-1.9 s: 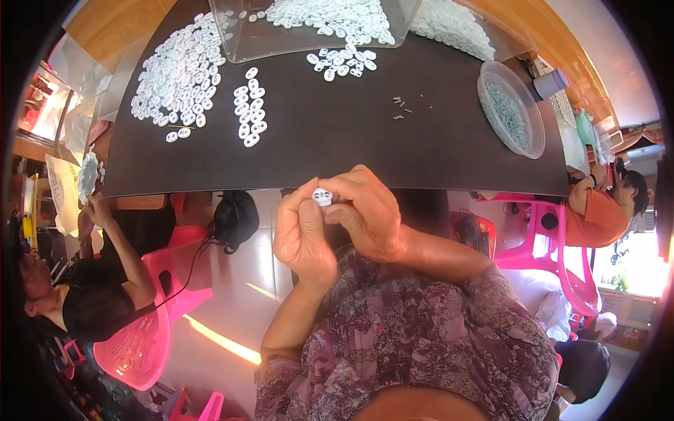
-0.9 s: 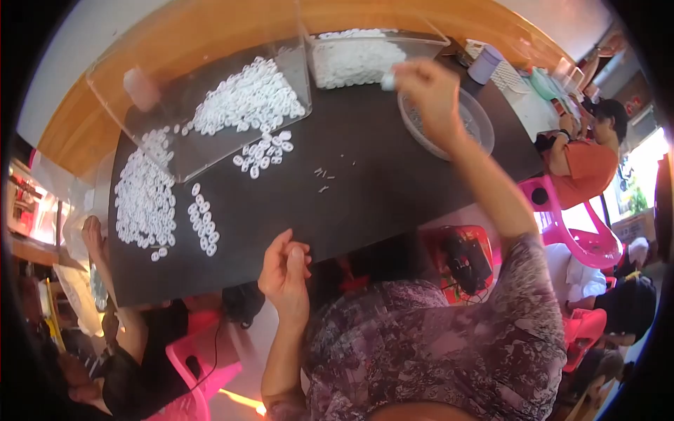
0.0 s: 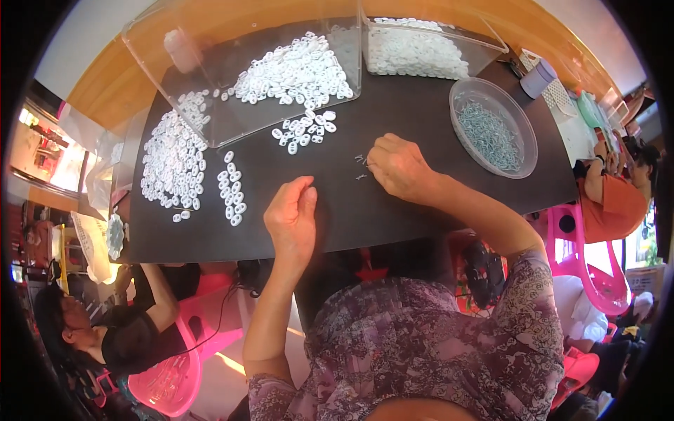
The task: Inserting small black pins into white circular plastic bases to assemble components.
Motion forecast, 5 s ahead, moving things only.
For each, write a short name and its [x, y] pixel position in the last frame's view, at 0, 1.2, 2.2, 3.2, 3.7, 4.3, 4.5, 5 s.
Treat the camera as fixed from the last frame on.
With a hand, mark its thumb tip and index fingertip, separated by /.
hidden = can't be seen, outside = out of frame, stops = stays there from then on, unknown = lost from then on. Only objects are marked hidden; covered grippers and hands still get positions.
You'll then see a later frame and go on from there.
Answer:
white oval plastic base: hidden hidden [307, 230] [310, 240] [305, 241] [304, 242] [303, 237] [294, 222]
small dark metal pin: hidden hidden [319, 228] [313, 235] [310, 239] [306, 229] [304, 225] [300, 217]
left hand: [310, 192]/[308, 182] [274, 143]/[269, 140] [309, 231]/[309, 224] [314, 242]/[313, 240] [306, 243]/[307, 237] [305, 245]/[307, 240] [304, 240]/[306, 235] [293, 223]/[294, 215]
right hand: [375, 165]/[378, 164] [383, 167]/[376, 162] [328, 229]/[324, 220] [321, 237]/[318, 228] [319, 241]/[314, 234] [315, 241]/[316, 241] [314, 237]/[312, 236] [308, 146]/[302, 141]

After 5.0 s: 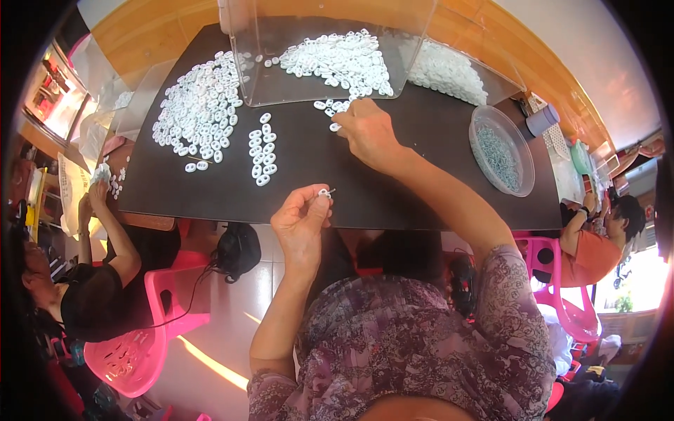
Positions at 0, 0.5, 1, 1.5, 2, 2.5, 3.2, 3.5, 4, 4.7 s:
white oval plastic base: [324, 194] [323, 195] [321, 195] [319, 200] [324, 205] [323, 208] [324, 207] [329, 209] [332, 213] [333, 218]
small dark metal pin: [332, 191] [331, 192] [330, 193] [326, 195] [329, 200] [328, 204] hidden hidden hidden hidden
white oval plastic base: [335, 126] [337, 155] [347, 163] [335, 184] [333, 192] [331, 195] [328, 201] [328, 203] [331, 207] [332, 212]
left hand: [324, 195]/[325, 188] [325, 195]/[324, 189] [323, 196]/[323, 189] [320, 201]/[319, 190] [327, 207]/[326, 198] [326, 208]/[327, 202] [329, 208]/[324, 192] [327, 209]/[323, 192] [324, 210]/[321, 195] [326, 217]/[324, 200]
right hand: [344, 130]/[339, 123] [344, 157]/[341, 152] [346, 156]/[344, 159] [342, 182]/[336, 177] [339, 190]/[335, 186] [337, 196]/[334, 187] [337, 200]/[331, 196] [337, 206]/[331, 198] [338, 217]/[335, 199] [338, 225]/[337, 205]

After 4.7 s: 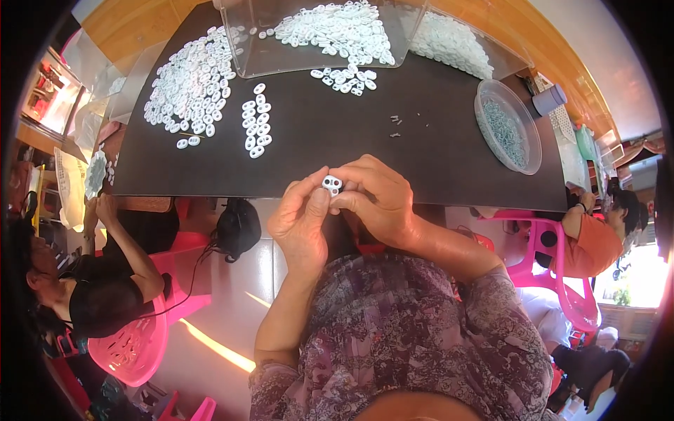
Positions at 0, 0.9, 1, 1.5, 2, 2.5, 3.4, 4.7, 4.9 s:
white oval plastic base: [332, 183] [330, 191] [330, 191] [334, 196] [333, 200] [335, 200] hidden hidden hidden
left hand: [325, 189]/[323, 171] [319, 197]/[323, 184] [319, 198]/[322, 184] [321, 201]/[324, 190] [320, 203]/[324, 195] [323, 200]/[330, 199] [369, 205]/[374, 192] outside/[549, 408] [503, 356]/[522, 338]
right hand: [339, 198]/[337, 176] [337, 199]/[334, 180] [337, 201]/[334, 180] [339, 205]/[336, 185] [339, 206]/[338, 189] [339, 207]/[338, 192] [482, 55]/[484, 45] [404, 119]/[404, 115] [404, 117]/[405, 117]

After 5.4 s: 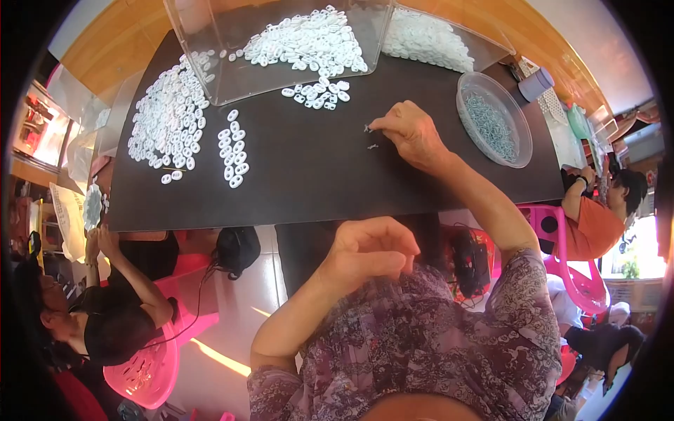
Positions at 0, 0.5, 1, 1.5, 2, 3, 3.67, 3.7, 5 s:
small dark metal pin: [373, 146] [373, 146] [368, 145] [366, 154] hidden hidden hidden hidden [337, 175]
left hand: [403, 267]/[413, 250] [370, 245]/[380, 237] [361, 239]/[369, 232] [358, 159]/[358, 154] [357, 137]/[349, 144] [275, 96]/[279, 88] [292, 108]/[291, 106] [291, 110]/[292, 108] [326, 175]/[329, 173]
right hand: [387, 128]/[379, 126] [385, 127]/[379, 123] [377, 143]/[381, 142] [374, 156]/[371, 158] [374, 149]/[374, 136] [382, 141]/[382, 132] [381, 142]/[380, 134] [381, 143]/[380, 134] [346, 172]/[344, 161]

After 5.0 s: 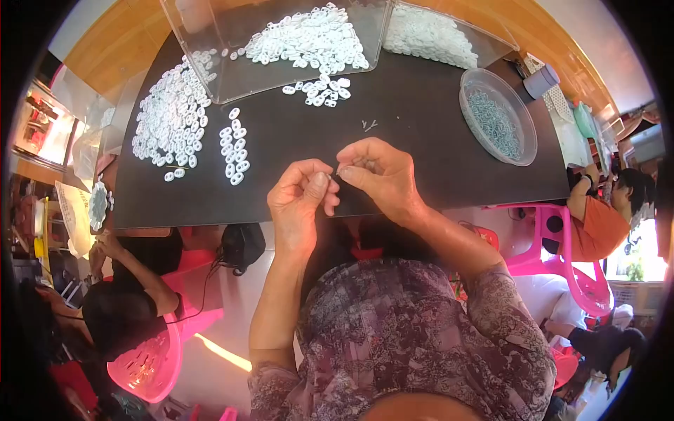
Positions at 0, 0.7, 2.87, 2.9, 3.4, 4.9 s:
small dark metal pin: [336, 173] [332, 185] [328, 186] stops
left hand: [325, 172]/[328, 171] [323, 183]/[326, 180] [319, 188]/[324, 187] unknown
right hand: [345, 169]/[344, 158] [341, 181]/[339, 167] [337, 184]/[334, 182] [337, 184]/[334, 182] [336, 190]/[334, 184] [338, 188]/[339, 189]

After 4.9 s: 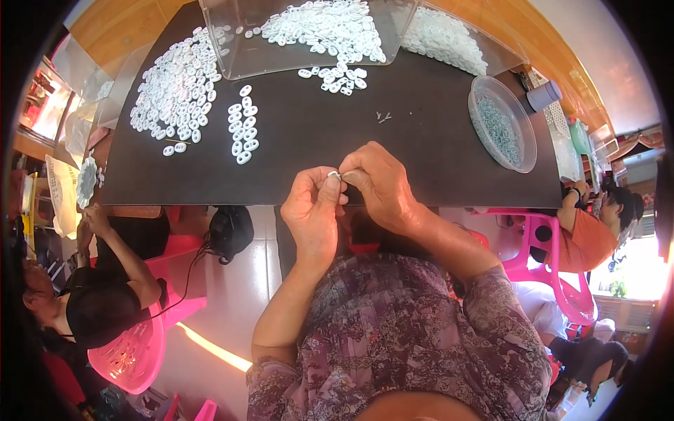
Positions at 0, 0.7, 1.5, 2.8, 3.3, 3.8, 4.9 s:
white oval plastic base: [360, 83] [360, 83] [360, 83] [360, 83] [360, 83] [359, 88] [375, 93]
right hand: [352, 176]/[352, 176] [342, 174]/[347, 175] [343, 174]/[345, 174] [384, 128]/[380, 119] [371, 83]/[368, 79] [360, 82]/[366, 83] [376, 94]/[380, 90]

